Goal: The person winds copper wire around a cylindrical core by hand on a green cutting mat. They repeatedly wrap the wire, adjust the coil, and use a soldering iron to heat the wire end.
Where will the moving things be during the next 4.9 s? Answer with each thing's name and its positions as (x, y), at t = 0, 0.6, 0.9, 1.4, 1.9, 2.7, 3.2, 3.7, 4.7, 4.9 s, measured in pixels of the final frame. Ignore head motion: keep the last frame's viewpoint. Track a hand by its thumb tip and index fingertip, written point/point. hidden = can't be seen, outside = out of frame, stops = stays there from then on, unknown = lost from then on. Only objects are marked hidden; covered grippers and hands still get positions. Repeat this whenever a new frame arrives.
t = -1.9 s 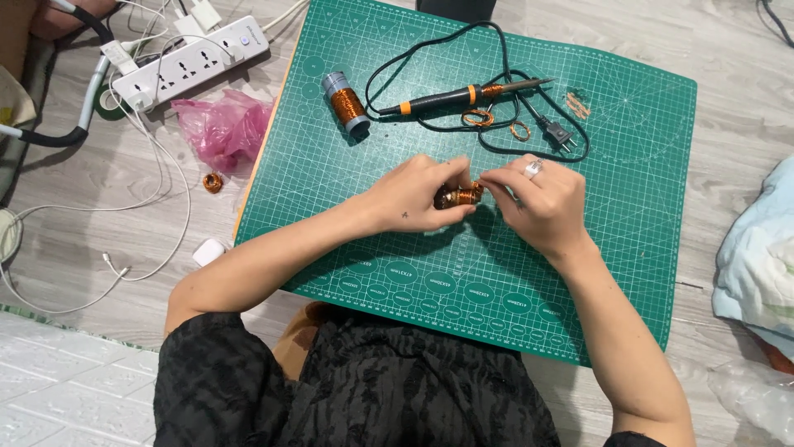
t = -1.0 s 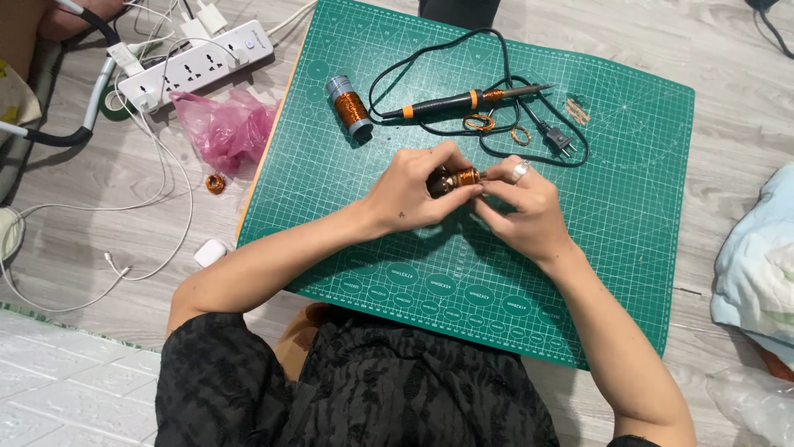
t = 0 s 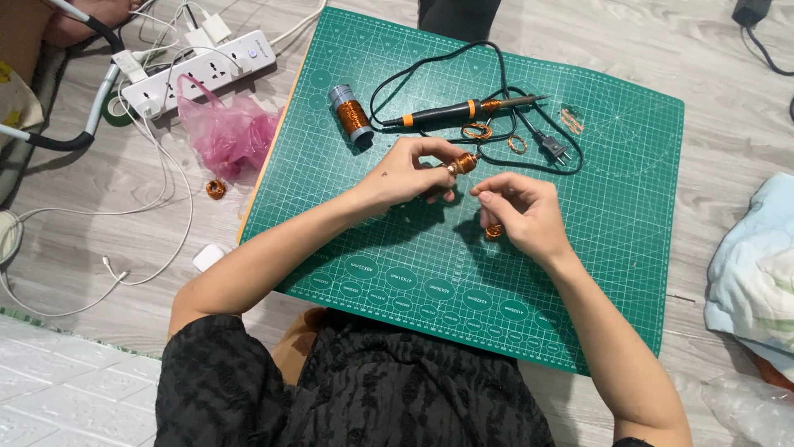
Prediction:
brown cylindrical core wound with copper wire: (457, 166) (461, 198) (460, 201) (464, 205) (460, 168) (459, 189) (457, 202) (459, 209) (456, 184) (457, 181)
left hand: (453, 178)/(468, 158) (462, 208)/(471, 190) (464, 214)/(469, 180) (474, 217)/(483, 193) (462, 175)/(466, 161) (458, 197)/(472, 182) (466, 213)/(468, 198) (468, 224)/(474, 196) (468, 192)/(471, 171) (469, 190)/(471, 168)
right hand: (484, 197)/(476, 193) (490, 174)/(481, 187) (484, 178)/(484, 183) (485, 194)/(483, 185) (481, 199)/(476, 195) (481, 181)/(480, 187) (478, 187)/(480, 192) (483, 187)/(482, 185) (477, 194)/(476, 191) (476, 195)/(477, 194)

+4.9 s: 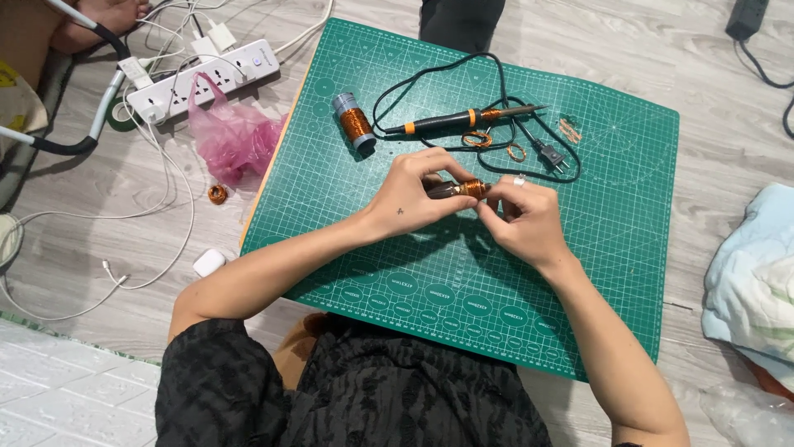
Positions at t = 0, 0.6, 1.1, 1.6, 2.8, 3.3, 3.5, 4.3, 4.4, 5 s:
brown cylindrical core wound with copper wire: (458, 189) (455, 178) (453, 170) (447, 165) (456, 213) (452, 197) (463, 220) (460, 190) (456, 182) (468, 186)
left hand: (470, 198)/(472, 177) (469, 190)/(469, 165) (465, 181)/(465, 157) (461, 175)/(457, 151) (466, 223)/(461, 216) (461, 205)/(460, 198) (469, 229)/(469, 219) (475, 198)/(476, 179) (471, 192)/(469, 169) (451, 199)/(475, 169)
right hand: (476, 203)/(478, 202) (474, 201)/(472, 201) (478, 199)/(469, 196) (481, 202)/(462, 200) (491, 205)/(471, 201) (514, 189)/(500, 197) (506, 187)/(492, 197) (482, 202)/(477, 194) (480, 202)/(476, 195) (484, 197)/(483, 199)

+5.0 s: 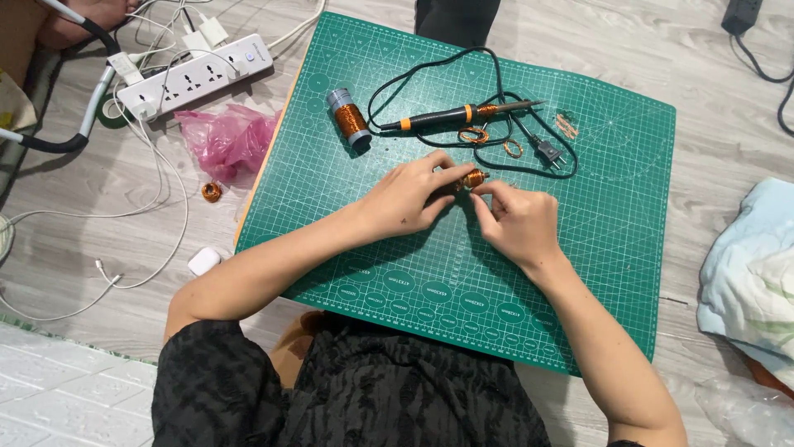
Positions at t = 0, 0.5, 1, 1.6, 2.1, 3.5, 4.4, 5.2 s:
brown cylindrical core wound with copper wire: (464, 183) (458, 188) (459, 193) (460, 166) (461, 187) (428, 132) (443, 207) (460, 252)
left hand: (448, 195)/(471, 165) (449, 200)/(456, 178) (452, 203)/(458, 180) (452, 172)/(462, 162) (471, 195)/(475, 168) (431, 117)/(443, 122) (448, 216)/(445, 197) (457, 254)/(456, 237)
right hand: (481, 193)/(480, 195) (474, 197)/(475, 198) (480, 186)/(484, 191) (490, 190)/(486, 194) (493, 194)/(488, 193) (505, 193)/(501, 192) (570, 143)/(557, 136) (545, 148)/(531, 144)

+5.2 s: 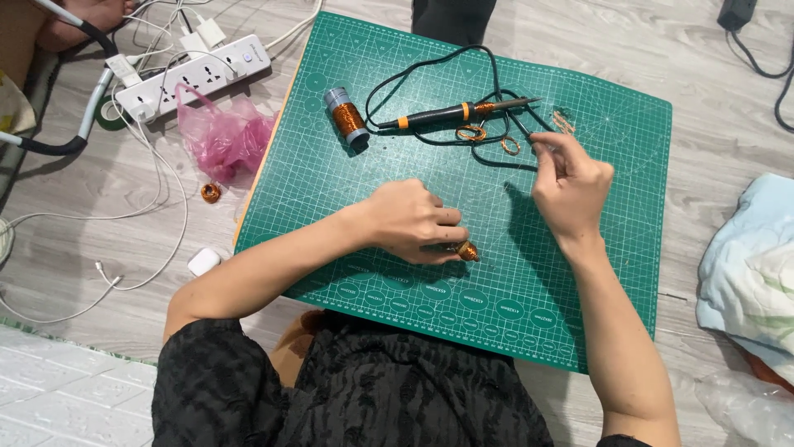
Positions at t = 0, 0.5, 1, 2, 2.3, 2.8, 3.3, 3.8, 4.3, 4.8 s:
brown cylindrical core wound with copper wire: (459, 250) (461, 255) (461, 239) (453, 210) (454, 202) (458, 169) (449, 169) (453, 161) (454, 199) (459, 202)
left hand: (456, 251)/(455, 234) (459, 259)/(458, 240) (466, 247)/(486, 220) (463, 226)/(461, 191) (470, 216)/(477, 187) (462, 182)/(484, 149) (455, 180)/(469, 152) (448, 164)/(461, 160) (458, 210)/(463, 198) (468, 214)/(463, 197)
right hand: (543, 145)/(529, 141) (534, 151)/(521, 143) (523, 165)/(515, 151) (482, 199)/(462, 198) (484, 197)/(473, 187) (490, 176)/(484, 171) (479, 192)/(470, 188) (485, 194)/(473, 193) (481, 183)/(477, 188) (489, 181)/(485, 183)

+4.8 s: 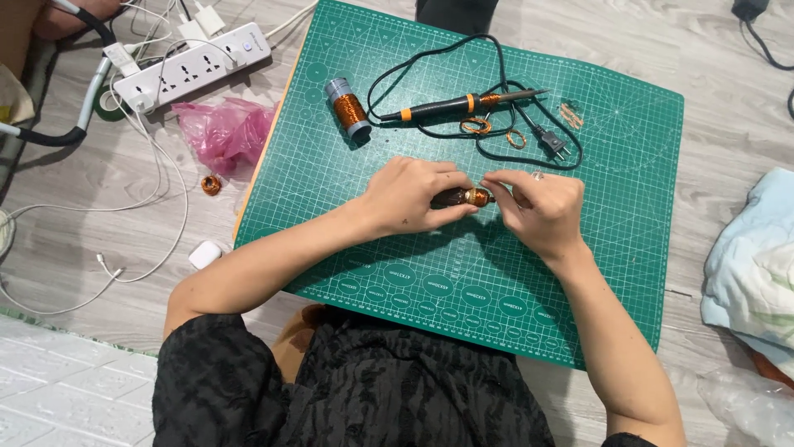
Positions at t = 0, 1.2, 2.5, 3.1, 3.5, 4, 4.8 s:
brown cylindrical core wound with copper wire: (462, 196) (465, 162) (465, 192) (462, 194) (459, 194) (465, 204) (468, 170)
left hand: (470, 208)/(465, 190) (469, 170)/(474, 156) (465, 192)/(469, 199) (466, 201)/(472, 198) (472, 205)/(467, 192) (479, 215)/(488, 191) (471, 171)/(476, 163)
right hand: (492, 175)/(489, 176) (487, 188)/(487, 178) (486, 173)/(483, 181) (485, 176)/(481, 178) (488, 181)/(483, 178) (483, 191)/(480, 182) (498, 173)/(493, 166)

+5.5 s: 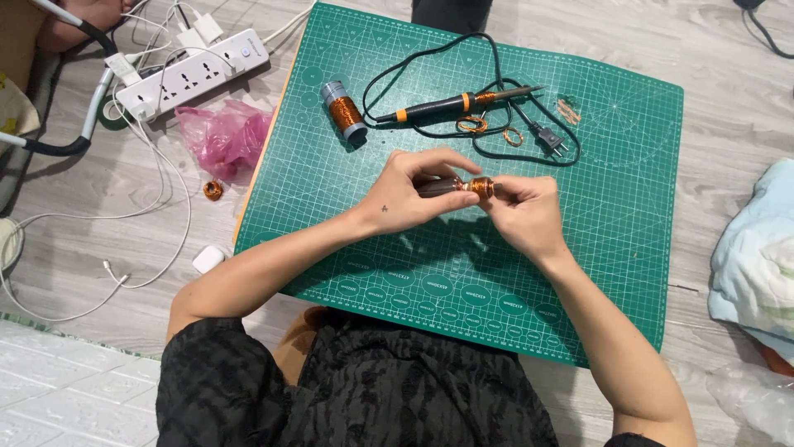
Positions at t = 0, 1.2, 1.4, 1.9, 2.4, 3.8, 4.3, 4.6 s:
brown cylindrical core wound with copper wire: (459, 187) (453, 164) (455, 169) (465, 196) (466, 200) (448, 185) (452, 192) (455, 199)
left hand: (474, 196)/(480, 172) (464, 178)/(468, 152) (470, 188)/(472, 150) (469, 207)/(481, 178) (475, 210)/(482, 184) (456, 192)/(462, 179) (458, 202)/(452, 187) (459, 206)/(451, 191)
right hand: (476, 193)/(470, 191) (485, 177)/(479, 173) (492, 176)/(484, 171) (489, 172)/(481, 166) (488, 174)/(480, 167) (479, 176)/(471, 180) (475, 177)/(467, 182) (478, 178)/(464, 180)

